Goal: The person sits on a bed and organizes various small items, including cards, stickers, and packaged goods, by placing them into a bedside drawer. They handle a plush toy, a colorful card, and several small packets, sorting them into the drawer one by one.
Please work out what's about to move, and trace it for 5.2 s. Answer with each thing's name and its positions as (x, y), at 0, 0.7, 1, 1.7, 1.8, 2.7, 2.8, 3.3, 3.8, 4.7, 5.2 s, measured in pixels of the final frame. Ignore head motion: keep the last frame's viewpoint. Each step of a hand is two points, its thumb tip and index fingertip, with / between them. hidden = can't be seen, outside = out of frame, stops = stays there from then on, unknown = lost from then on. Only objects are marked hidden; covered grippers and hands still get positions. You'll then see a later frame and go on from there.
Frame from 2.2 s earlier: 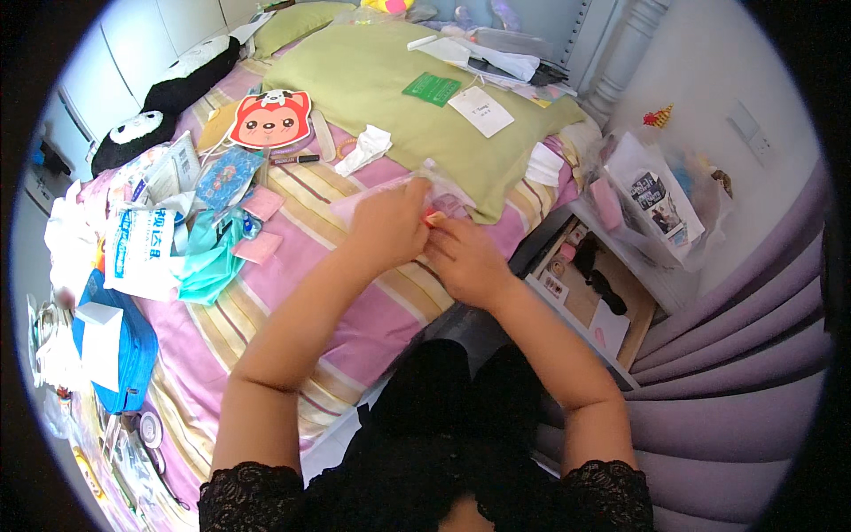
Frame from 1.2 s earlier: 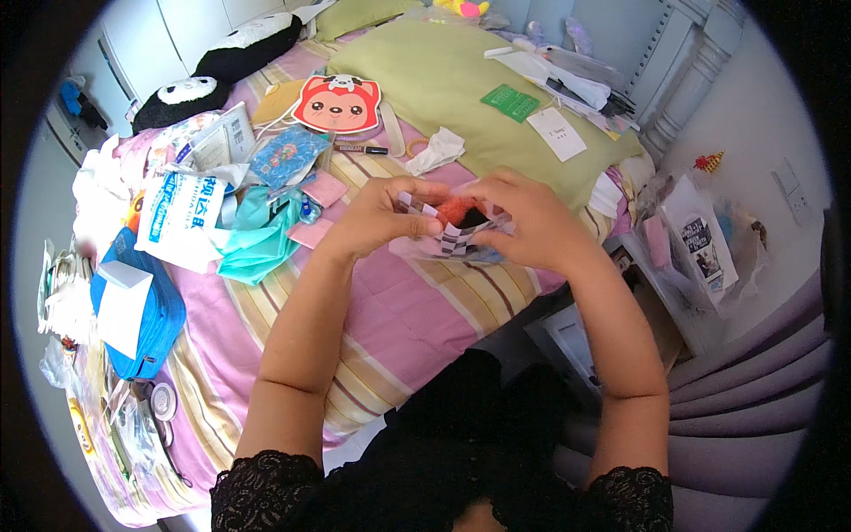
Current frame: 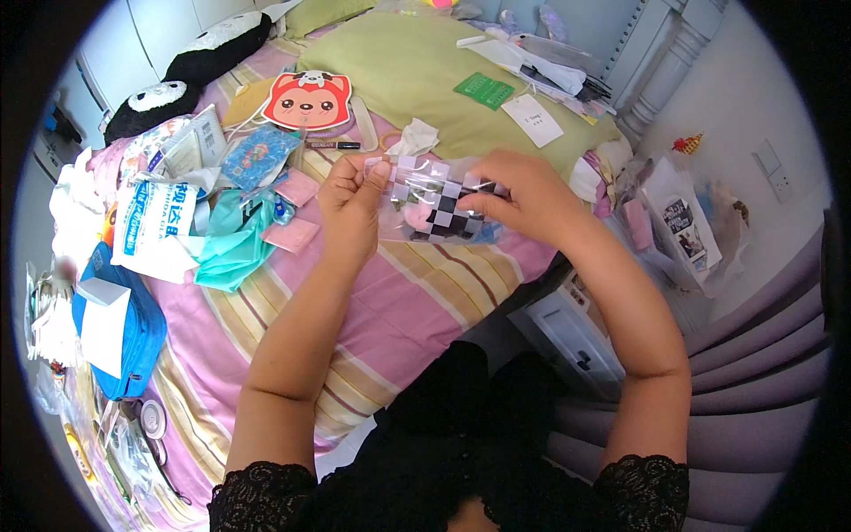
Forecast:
checkered translucent zip pouch: (439, 202) (452, 222) (460, 245) (467, 249) (467, 257) (476, 262) (475, 262) (476, 256) (475, 248) (458, 274) (454, 274)
left hand: (384, 165)/(386, 160) (394, 174)/(398, 168) (434, 205)/(435, 194) (441, 214)/(442, 206) (447, 218)/(447, 212) (456, 233)/(459, 226) (456, 231)/(459, 223) (451, 220)/(452, 218) (427, 210)/(430, 205) (449, 286)/(453, 257) (436, 253)/(436, 236)
right hand: (462, 203)/(475, 192) (478, 210)/(503, 206) (483, 225)/(514, 220) (499, 233)/(511, 228) (491, 240)/(504, 234) (492, 243)/(498, 238) (491, 243)/(497, 237) (498, 247)/(508, 239) (526, 259)/(527, 246) (490, 307)/(478, 276) (493, 295)/(471, 267)

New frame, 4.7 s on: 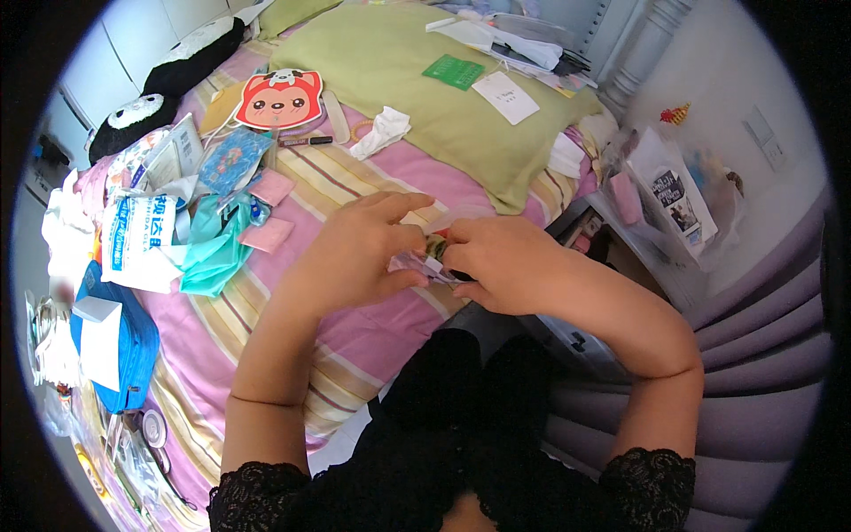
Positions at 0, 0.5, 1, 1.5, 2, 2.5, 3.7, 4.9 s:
checkered translucent zip pouch: (432, 261) (430, 261) (408, 258) (442, 258) (453, 253) (452, 258) (372, 200) (406, 222)
small orange fabric accessory: hidden hidden (417, 229) (426, 245) (450, 232) (449, 234) (354, 202) hidden
left hand: (422, 274)/(423, 243) (410, 240)/(410, 223) (378, 237)/(382, 220) (408, 249)/(422, 235) (443, 243)/(441, 220) (444, 258)/(429, 243) (331, 186)/(327, 183) (406, 232)/(400, 213)
right hand: (469, 294)/(455, 262) (472, 281)/(448, 253) (455, 276)/(453, 248) (494, 269)/(488, 263) (481, 270)/(483, 254) (479, 260)/(494, 252) (402, 189)/(407, 178) (418, 210)/(414, 183)

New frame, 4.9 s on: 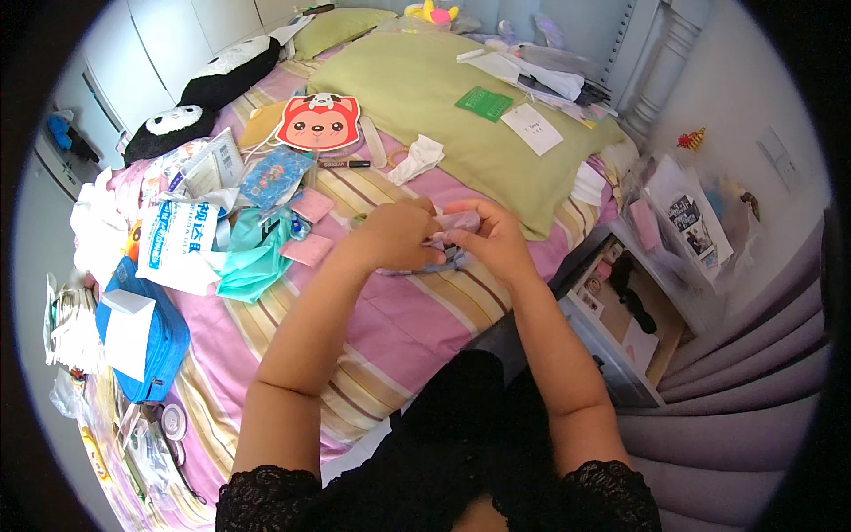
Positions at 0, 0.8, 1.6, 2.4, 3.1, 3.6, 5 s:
checkered translucent zip pouch: (439, 245) (440, 239) (439, 240) (455, 241) (462, 237) (465, 245) (475, 250)
small orange fabric accessory: hidden hidden hidden (429, 246) (455, 235) (460, 242) (470, 251)
left hand: (439, 254)/(434, 236) (434, 230)/(424, 223) (429, 230)/(423, 218) (427, 234)/(425, 217) (434, 240)/(434, 212) (442, 246)/(447, 229) (451, 234)/(444, 229)
right hand: (450, 233)/(448, 208) (467, 217)/(464, 216) (463, 221)/(460, 216) (489, 224)/(495, 216) (490, 228)/(493, 221) (494, 239)/(496, 224) (497, 237)/(501, 233)

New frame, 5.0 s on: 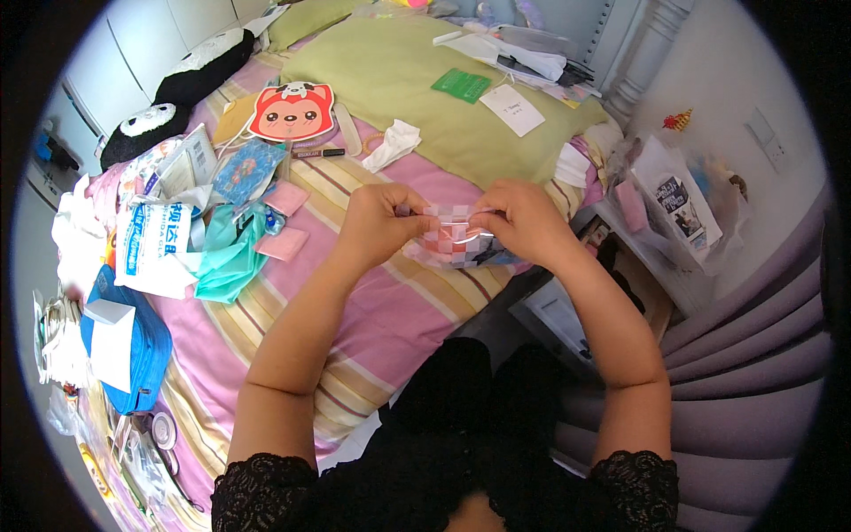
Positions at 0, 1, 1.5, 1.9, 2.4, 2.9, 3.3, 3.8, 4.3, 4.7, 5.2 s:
checkered translucent zip pouch: (455, 237) (465, 252) (458, 234) (461, 232) (460, 241) (486, 245) (571, 242) (633, 252) (616, 294) (633, 294) (614, 297)
small orange fabric accessory: (449, 238) (456, 240) (460, 241) (462, 238) (467, 244) (473, 251) (550, 226) (614, 232) (609, 250) (605, 264) (600, 279)
left hand: (429, 222)/(422, 217) (440, 266)/(438, 252) (442, 225)/(435, 207) (439, 219)/(433, 214) (451, 228)/(450, 222) (451, 221)/(449, 217) (541, 186)/(540, 192) (609, 207)/(608, 214) (582, 244)/(573, 238) (584, 250)/(576, 245) (603, 259)/(583, 244)
right hand: (477, 223)/(482, 219) (484, 244)/(485, 237) (487, 225)/(491, 219) (485, 219)/(488, 211) (471, 230)/(476, 223) (524, 242)/(530, 235) (620, 262)/(622, 260) (668, 267)/(660, 273) (636, 313)/(632, 313) (650, 307)/(647, 306) (641, 323)/(635, 318)

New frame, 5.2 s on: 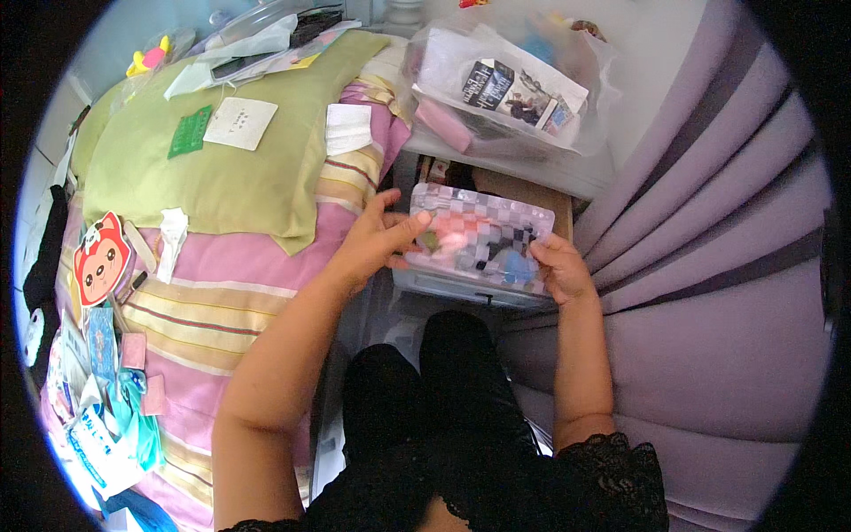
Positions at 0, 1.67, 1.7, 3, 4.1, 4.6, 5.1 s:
checkered translucent zip pouch: (479, 239) (452, 236) (451, 237) (509, 187) hidden hidden hidden
small orange fabric accessory: (449, 230) (428, 210) (428, 210) hidden hidden hidden hidden
slim cosmetic tube with black cap: (132, 286) (132, 286) (132, 286) (132, 286) (136, 291) (156, 327) (171, 322)
long beige nail file: (141, 246) (141, 246) (141, 246) (141, 246) (141, 246) (136, 229) (168, 308)
left hand: (427, 217)/(408, 203) (405, 194)/(414, 205) (405, 193)/(414, 205) (403, 187)/(420, 210) (157, 333)/(160, 323) (157, 322)/(160, 312) (158, 313)/(164, 286)
right hand: (532, 243)/(522, 240) (498, 241)/(481, 238) (495, 244)/(480, 242) (493, 190)/(498, 197) (150, 283)/(147, 274) (145, 248)/(146, 232) (181, 304)/(180, 299)

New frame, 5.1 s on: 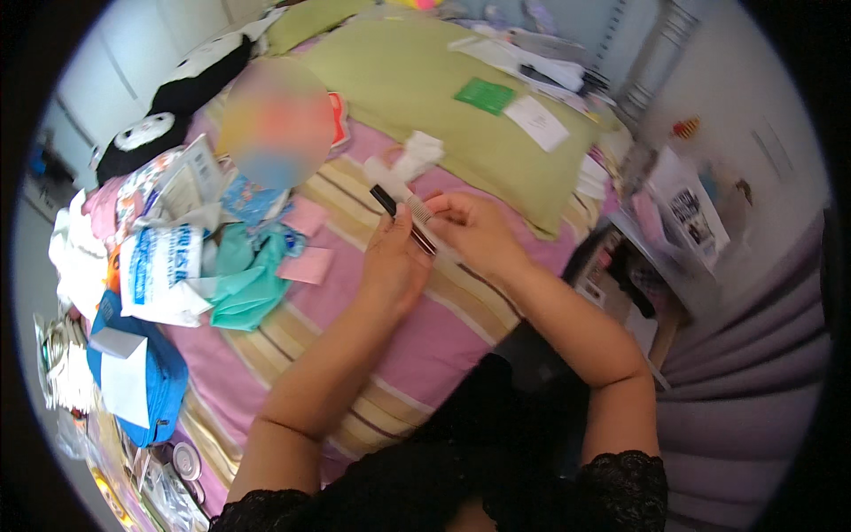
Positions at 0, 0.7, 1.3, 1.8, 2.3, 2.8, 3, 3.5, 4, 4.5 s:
slim cosmetic tube with black cap: (403, 219) (611, 322) hidden hidden hidden hidden hidden hidden hidden hidden
thin tan hair tie: hidden (396, 156) (396, 156) (411, 144) hidden hidden hidden hidden hidden hidden
folded white tissue: (592, 178) (592, 178) (592, 178) (592, 178) (592, 178) (602, 166) (539, 112) (435, 191) stops
plastic ID badge with blue clip: (290, 242) (290, 242) (290, 242) (290, 242) (290, 242) (290, 242) (290, 242) (290, 242) (320, 237) (433, 274)
left hand: (400, 204)/(413, 189) (557, 277)/(549, 248) (399, 172)/(389, 163) (353, 183)/(350, 182) (486, 210)/(476, 197) (479, 205)/(473, 192) (411, 199)/(405, 191) (230, 236)/(229, 227) (301, 252)/(284, 220) (413, 245)/(416, 250)
right hand: (430, 214)/(424, 209) (618, 337)/(620, 335) (465, 170)/(469, 163) (441, 128)/(434, 135) (629, 313)/(632, 320) (607, 171)/(610, 159) (548, 150)/(542, 129) (309, 228)/(309, 215) (358, 243)/(354, 233) (435, 223)/(432, 234)

